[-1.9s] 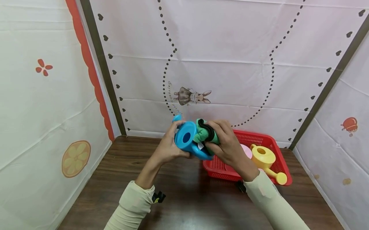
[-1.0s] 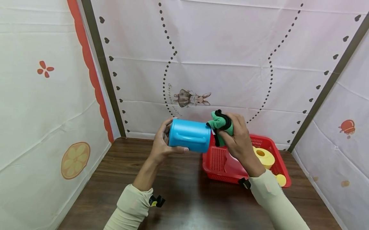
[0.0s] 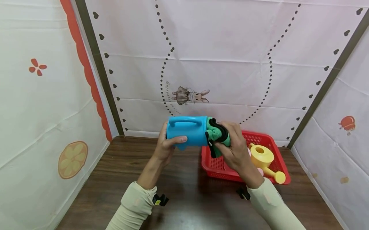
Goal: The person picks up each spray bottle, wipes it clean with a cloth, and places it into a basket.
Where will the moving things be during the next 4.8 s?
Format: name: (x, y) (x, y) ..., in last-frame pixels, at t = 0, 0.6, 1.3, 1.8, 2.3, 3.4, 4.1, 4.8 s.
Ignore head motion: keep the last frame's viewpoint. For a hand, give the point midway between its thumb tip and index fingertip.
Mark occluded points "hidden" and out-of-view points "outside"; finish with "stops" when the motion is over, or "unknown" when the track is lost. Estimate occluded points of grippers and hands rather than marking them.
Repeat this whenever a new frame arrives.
blue watering can: (187, 131) (191, 139) (191, 132) (189, 129) (189, 131) (187, 129) (190, 135) (190, 131)
green cloth with black trim: (217, 135) (217, 128) (219, 128) (219, 135) (218, 127) (216, 137) (219, 129) (219, 130)
left hand: (174, 127) (178, 130) (174, 131) (172, 124) (175, 129) (166, 121) (169, 128) (167, 124)
right hand: (207, 130) (209, 123) (210, 124) (209, 132) (210, 123) (206, 133) (210, 125) (208, 126)

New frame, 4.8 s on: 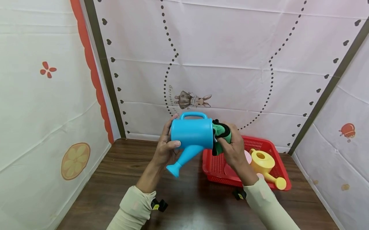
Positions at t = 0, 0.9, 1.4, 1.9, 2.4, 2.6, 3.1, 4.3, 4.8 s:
green cloth with black trim: (221, 134) (223, 133) (222, 122) (221, 138) (222, 135) (222, 134) (211, 133) (216, 126) (207, 130)
left hand: (170, 127) (175, 127) (176, 129) (175, 127) (176, 129) (177, 129) (182, 135) (182, 134) (186, 136)
right hand: (210, 130) (215, 129) (214, 118) (210, 134) (215, 131) (215, 129) (203, 129) (207, 122) (199, 127)

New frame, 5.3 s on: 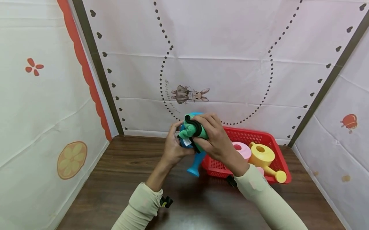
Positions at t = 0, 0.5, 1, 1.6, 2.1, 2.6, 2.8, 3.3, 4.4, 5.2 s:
green cloth with black trim: (193, 130) (209, 128) (212, 126) (197, 131) (198, 130) (211, 127) (213, 127) (197, 133) (213, 129) (200, 132)
right hand: (186, 127) (201, 124) (204, 122) (191, 129) (191, 128) (204, 123) (205, 122) (190, 130) (205, 127) (191, 133)

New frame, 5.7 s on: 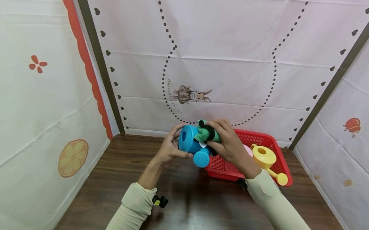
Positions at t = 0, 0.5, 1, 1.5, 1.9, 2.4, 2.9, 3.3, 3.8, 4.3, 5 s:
blue watering can: (191, 140) (191, 133) (189, 132) (189, 132) (186, 130) (190, 132) (190, 131) (197, 131) (208, 128) (219, 133) (222, 146)
green cloth with black trim: (207, 134) (230, 134) (216, 142) (218, 133) (217, 139) (213, 140) (220, 134) (226, 144) (223, 173) (198, 210) (195, 208)
left hand: (183, 138) (177, 132) (177, 130) (177, 132) (175, 130) (182, 132) (179, 130) (185, 129) (197, 125) (209, 130) (214, 148)
right hand: (198, 132) (222, 131) (209, 142) (211, 131) (209, 137) (205, 140) (213, 133) (219, 143) (214, 171) (188, 207) (188, 211)

